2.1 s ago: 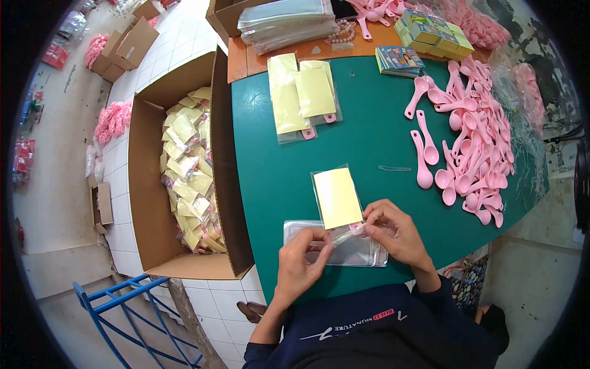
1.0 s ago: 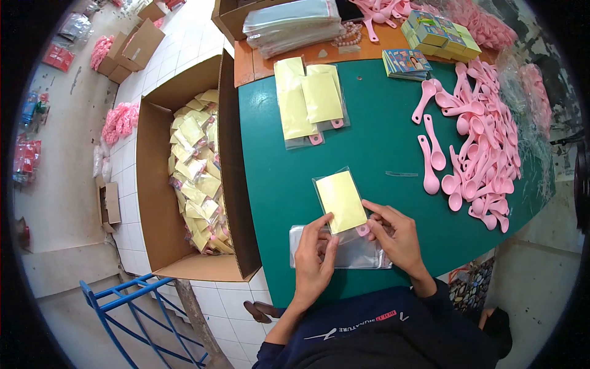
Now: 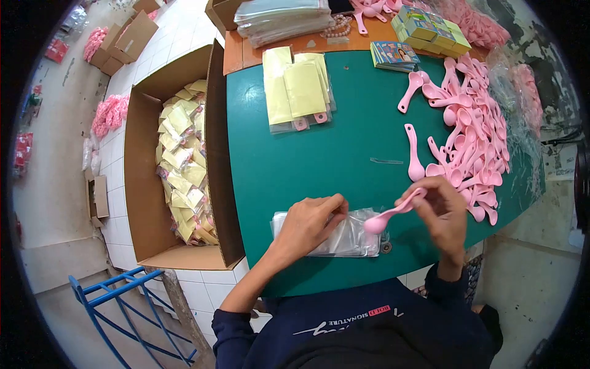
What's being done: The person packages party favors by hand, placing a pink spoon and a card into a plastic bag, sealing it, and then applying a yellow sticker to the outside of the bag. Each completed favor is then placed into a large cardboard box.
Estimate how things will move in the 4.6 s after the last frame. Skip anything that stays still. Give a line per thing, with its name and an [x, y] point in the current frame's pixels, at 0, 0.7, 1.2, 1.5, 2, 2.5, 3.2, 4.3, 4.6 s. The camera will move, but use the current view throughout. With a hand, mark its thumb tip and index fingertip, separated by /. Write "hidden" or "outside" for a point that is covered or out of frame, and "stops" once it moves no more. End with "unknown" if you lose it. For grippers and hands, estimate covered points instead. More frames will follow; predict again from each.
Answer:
pink plastic spoon: [395, 211] [397, 185] [377, 187] [361, 199] [336, 202] [321, 208] [327, 208] [355, 204] [341, 182]
clear plastic bag: [332, 232] [345, 204] [349, 199] [349, 199] [343, 191] [336, 184] [352, 192] [366, 196] [331, 163]
picture card with yellow back: [396, 54] [396, 54] [396, 54] [396, 54] [396, 54] [394, 55] [375, 183] [356, 188] [332, 154]
left hand: [344, 218]/[340, 210] [333, 206]/[333, 189] [339, 201]/[344, 182] [341, 199]/[349, 178] [327, 180]/[344, 180] [316, 167]/[335, 162] [329, 184]/[335, 181] [324, 203]/[310, 151] [323, 208]/[312, 175]
right hand: [413, 197]/[413, 184] [422, 183]/[418, 170] [414, 174]/[411, 158] [389, 181]/[386, 166] [365, 236]/[347, 192] [409, 44]/[416, 46] [403, 174]/[403, 165] [388, 192]/[382, 176] [360, 218]/[351, 193]

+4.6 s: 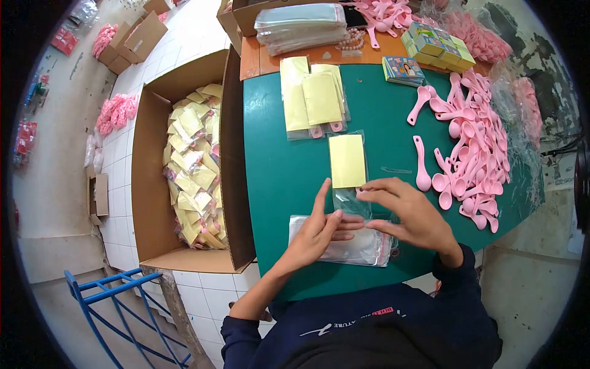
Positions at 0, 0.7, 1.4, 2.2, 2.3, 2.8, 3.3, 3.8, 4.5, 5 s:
pink plastic spoon: [358, 187] hidden hidden [362, 199] [365, 195] [364, 195] [365, 197] [370, 176] hidden hidden
clear plastic bag: [348, 170] [350, 170] [347, 178] [346, 179] [349, 177] [346, 176] [346, 177] [348, 153] [362, 87] [362, 87]
picture card with yellow back: [348, 161] [350, 162] [347, 171] [347, 172] [349, 170] [346, 172] [345, 173] [347, 149] [359, 84] [359, 84]
pink plastic spoon: [421, 164] [421, 164] [421, 164] [421, 164] [421, 164] [421, 164] [421, 164] [421, 164] [418, 199] [415, 185]
clear plastic bag: [341, 242] [341, 242] [341, 242] [341, 242] [341, 242] [341, 242] [341, 242] [341, 242] [344, 239] [356, 219]
left hand: [338, 213]/[328, 181] [343, 234]/[336, 188] [347, 216]/[334, 180] [337, 217]/[351, 214] [332, 217]/[343, 208] [341, 211]/[338, 205] [340, 209]/[334, 199] [338, 190]/[333, 155] [361, 221]/[359, 211] [356, 207]/[348, 194]
right hand: [374, 221]/[367, 197] [358, 229]/[355, 214] [360, 241]/[362, 233] [374, 216]/[375, 203] [373, 211]/[376, 201] [372, 195]/[373, 195] [372, 189]/[373, 186] [379, 169]/[374, 146] [431, 181]/[431, 163] [433, 179]/[439, 164]

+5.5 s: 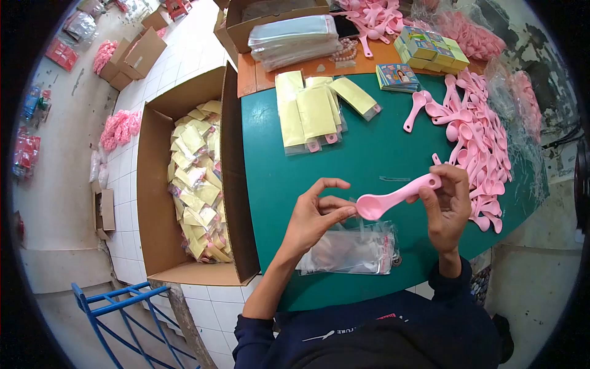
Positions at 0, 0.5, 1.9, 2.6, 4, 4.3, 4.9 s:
pink plastic spoon: [396, 196] [391, 198] [380, 199] [332, 210] [362, 220] [363, 214] [352, 177]
clear plastic bag: [358, 220] [357, 217] [369, 202] [341, 196] [368, 211] [371, 201] [361, 173]
picture card with yellow back: [398, 76] [398, 76] [398, 76] [396, 76] [366, 206] [361, 196] [354, 167]
left hand: [353, 209]/[345, 187] [350, 210]/[341, 179] [355, 206]/[364, 205] [321, 173]/[339, 172] [346, 233]/[345, 181] [340, 221]/[335, 182] [315, 193]/[299, 167]
right hand: [418, 190]/[431, 168] [411, 190]/[421, 169] [410, 191]/[409, 163] [403, 70]/[412, 68] [389, 203]/[395, 195] [384, 198]/[393, 196] [389, 190]/[380, 168]

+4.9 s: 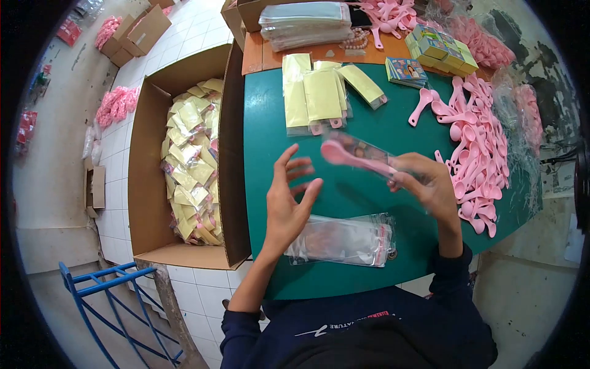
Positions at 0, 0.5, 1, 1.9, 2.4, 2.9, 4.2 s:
pink plastic spoon: [358, 162] [340, 194] [343, 200] [350, 199] [351, 192] [350, 190] hidden
clear plastic bag: [367, 159] [328, 174] [328, 180] [329, 182] [328, 178] [326, 177] [334, 66]
picture card with yellow back: [360, 152] [325, 165] [328, 173] [331, 175] [327, 171] [325, 170] [332, 63]
left hand: [317, 176]/[302, 147] [319, 229]/[305, 192] [325, 230]/[317, 192] [324, 229]/[343, 228] [326, 214]/[323, 211] [324, 207]/[315, 204] [357, 227]/[360, 206]
right hand: [394, 179]/[387, 156] [342, 240]/[341, 225] [337, 245]/[339, 237] [354, 226]/[349, 203] [358, 204]/[361, 194] [357, 185]/[359, 186] [418, 132]/[407, 122]

